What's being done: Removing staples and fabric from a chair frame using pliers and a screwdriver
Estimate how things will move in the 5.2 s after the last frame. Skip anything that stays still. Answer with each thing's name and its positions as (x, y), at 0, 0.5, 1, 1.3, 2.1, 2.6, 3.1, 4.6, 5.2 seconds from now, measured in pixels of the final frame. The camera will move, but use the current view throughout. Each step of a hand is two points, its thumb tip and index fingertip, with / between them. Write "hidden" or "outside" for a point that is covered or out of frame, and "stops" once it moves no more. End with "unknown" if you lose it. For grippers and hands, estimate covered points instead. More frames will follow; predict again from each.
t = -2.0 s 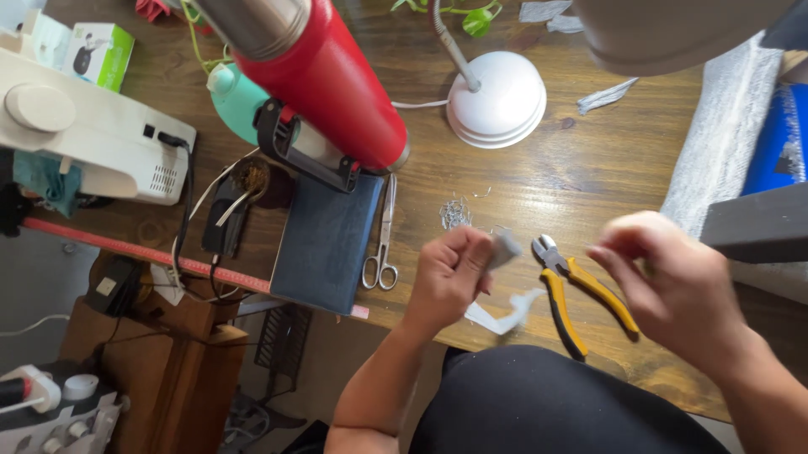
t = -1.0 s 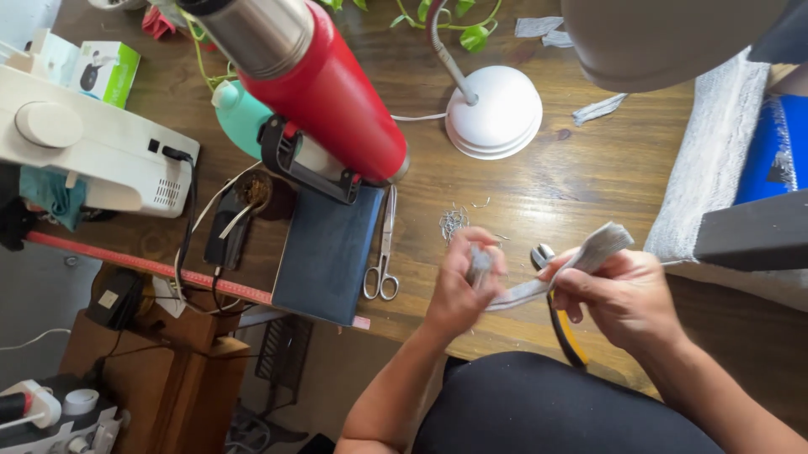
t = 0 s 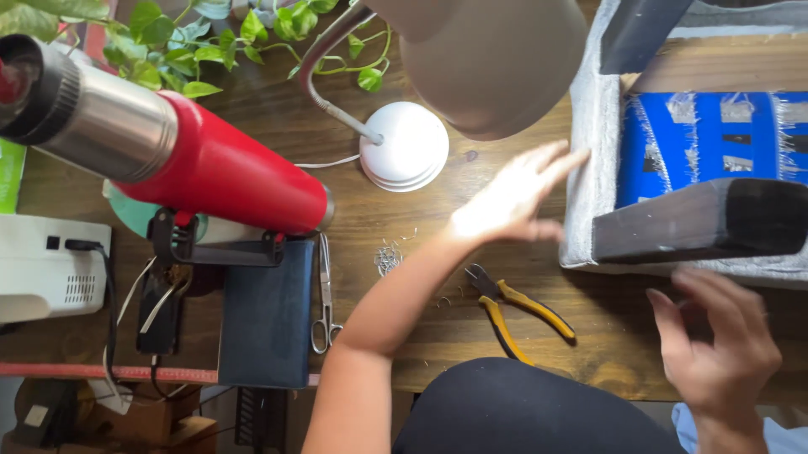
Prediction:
upholstered wooden chair frame with blue webbing: (707, 139) outside outside outside outside outside outside outside outside
dark-handled screwdriver: hidden hidden outside outside outside outside outside (752, 360) (797, 399)
left hand: (568, 240)/(588, 152) (593, 256)/(589, 198) (599, 249)/(602, 178) (589, 252)/(593, 201) (651, 295)/(647, 228) (647, 302)/(648, 248) (620, 301)/(646, 251) (622, 288)/(687, 252) (613, 296)/(655, 246)
right hand: (654, 289)/(679, 276) (633, 271)/(635, 239) (541, 335)/(562, 303) (781, 328)/outside outside (799, 435)/outside (783, 418)/(799, 366) (647, 387)/(666, 380) outside/(758, 372)

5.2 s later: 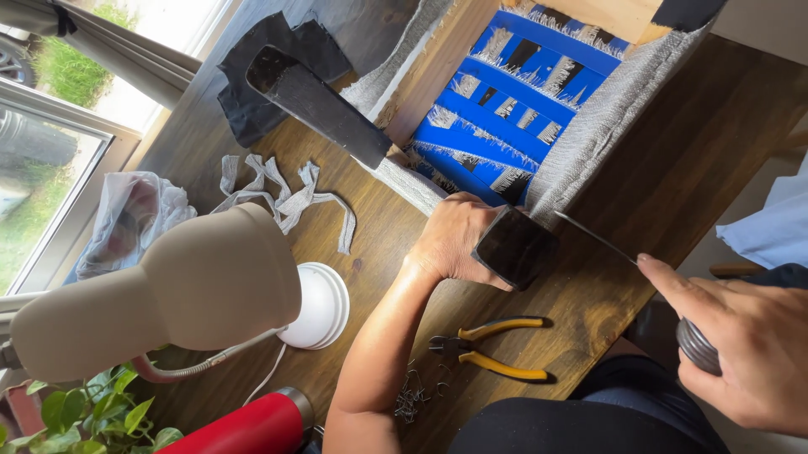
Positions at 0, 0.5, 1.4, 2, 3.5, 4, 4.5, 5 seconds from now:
dark-handled screwdriver: (654, 281) (645, 272) (578, 274) (623, 292) hidden (633, 312) (631, 298) (642, 290)
left hand: (516, 290)/(504, 229) (500, 293)/(524, 215) (514, 258)/(530, 224) (514, 287)/(534, 218) outside outside unknown
right hand: (687, 348)/(643, 256) (683, 350)/(636, 248) (583, 335)/(586, 267) (645, 368)/(620, 267) unknown

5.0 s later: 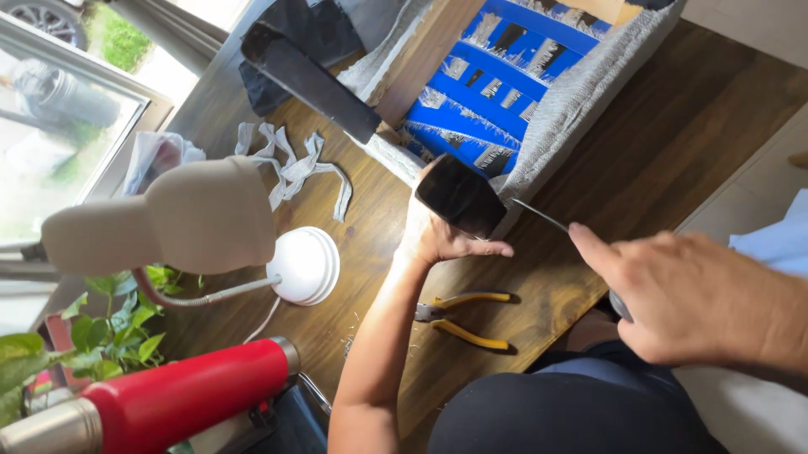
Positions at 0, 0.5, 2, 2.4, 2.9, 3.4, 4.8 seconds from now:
dark-handled screwdriver: (588, 248) (552, 259) (549, 239) (533, 277) (555, 250) (541, 264) (610, 182)
left hand: (513, 255)/(481, 202) (505, 234)/(480, 207) (501, 246)/(491, 194) (492, 244)/(487, 200) (500, 237)/(491, 210) (502, 241)/(492, 201) (503, 250)/(497, 197)
right hand: (631, 313)/(574, 226) (576, 342)/(551, 251) (578, 316)/(556, 253) (536, 341)/(537, 272) (581, 327)/(558, 236) (539, 315)/(548, 264) (658, 244)/(607, 180)

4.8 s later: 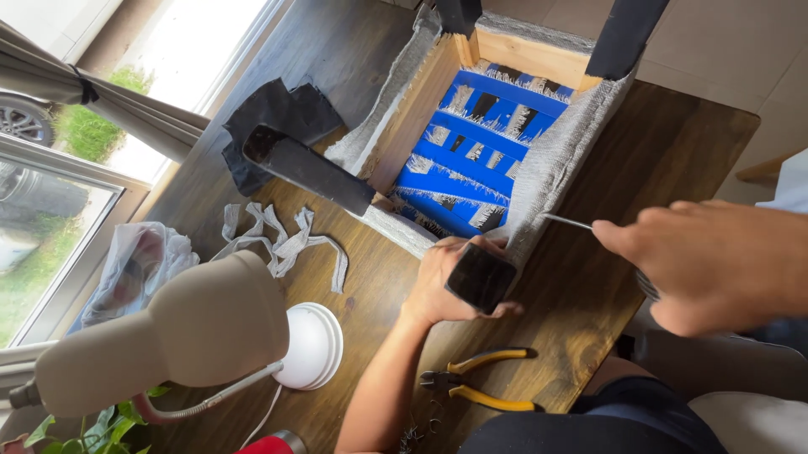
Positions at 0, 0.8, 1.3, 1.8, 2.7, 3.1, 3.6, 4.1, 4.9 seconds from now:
dark-handled screwdriver: (609, 237) (594, 253) (573, 256) (604, 280) (603, 262) (595, 274) (576, 276) (597, 275) (596, 276)
left hand: (517, 314)/(501, 261) (508, 296)/(498, 254) (500, 312)/(499, 261) (502, 307)/(501, 263) (511, 322)/(506, 254) (503, 315)/(484, 270) (503, 312)/(485, 270) (501, 304)/(475, 274) (498, 310)/(508, 245)
right hand: (670, 294)/(605, 234) (630, 332)/(591, 241) (584, 338)/(579, 254) (639, 360)/(606, 265) (652, 335)/(596, 252) (625, 357)/(595, 274) (587, 337)/(581, 281) (638, 345)/(598, 268) (639, 346)/(595, 266)

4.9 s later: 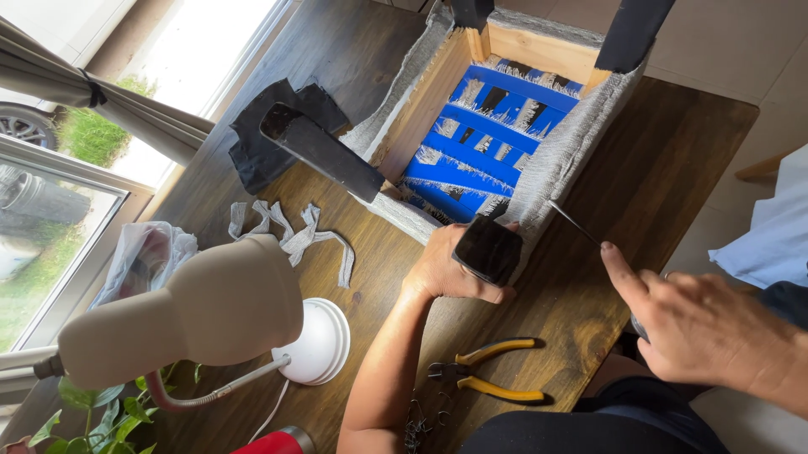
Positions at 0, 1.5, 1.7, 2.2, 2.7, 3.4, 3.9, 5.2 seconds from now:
dark-handled screwdriver: (607, 256) (612, 261) (612, 251) (617, 245) (641, 254) (625, 259) (625, 260) (649, 239)
left hand: (510, 292)/(518, 227) (509, 289)/(515, 229) (509, 290)/(515, 227) (460, 270)/(495, 234) (535, 191)/(525, 191) (510, 209)/(486, 216) (507, 209)/(496, 219) (532, 192)/(539, 187)
right hand: (651, 324)/(606, 246) (669, 336)/(607, 246) (669, 325)/(607, 239) (691, 304)/(608, 234) (711, 334)/(630, 238) (689, 334)/(616, 246) (690, 334)/(616, 247) (717, 314)/(640, 221)

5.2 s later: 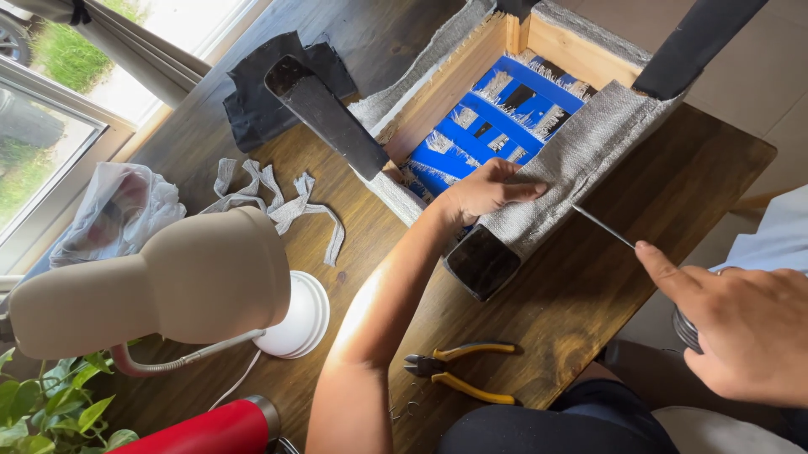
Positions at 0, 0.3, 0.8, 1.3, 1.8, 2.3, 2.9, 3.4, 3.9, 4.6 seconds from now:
dark-handled screwdriver: (649, 261) (640, 254) (643, 200) (616, 267) (610, 261) (591, 259) (577, 261) (644, 235) (658, 190) (657, 233)
left hand: (541, 194)/(548, 189) (541, 187)/(538, 195) (554, 196)/(544, 204) (536, 203)/(531, 202) (539, 264)/(554, 197) (537, 263)/(554, 198) (535, 259)/(554, 188) (546, 183)/(552, 181) (554, 185)/(553, 191) (560, 186)/(536, 199)
right hand: (700, 344)/(643, 242) (694, 328)/(634, 236) (722, 250)/(633, 190) (648, 354)/(621, 254) (630, 354)/(615, 260) (597, 329)/(603, 267) (572, 314)/(585, 268) (711, 316)/(645, 226) (753, 232)/(637, 175) (717, 305)/(653, 218)

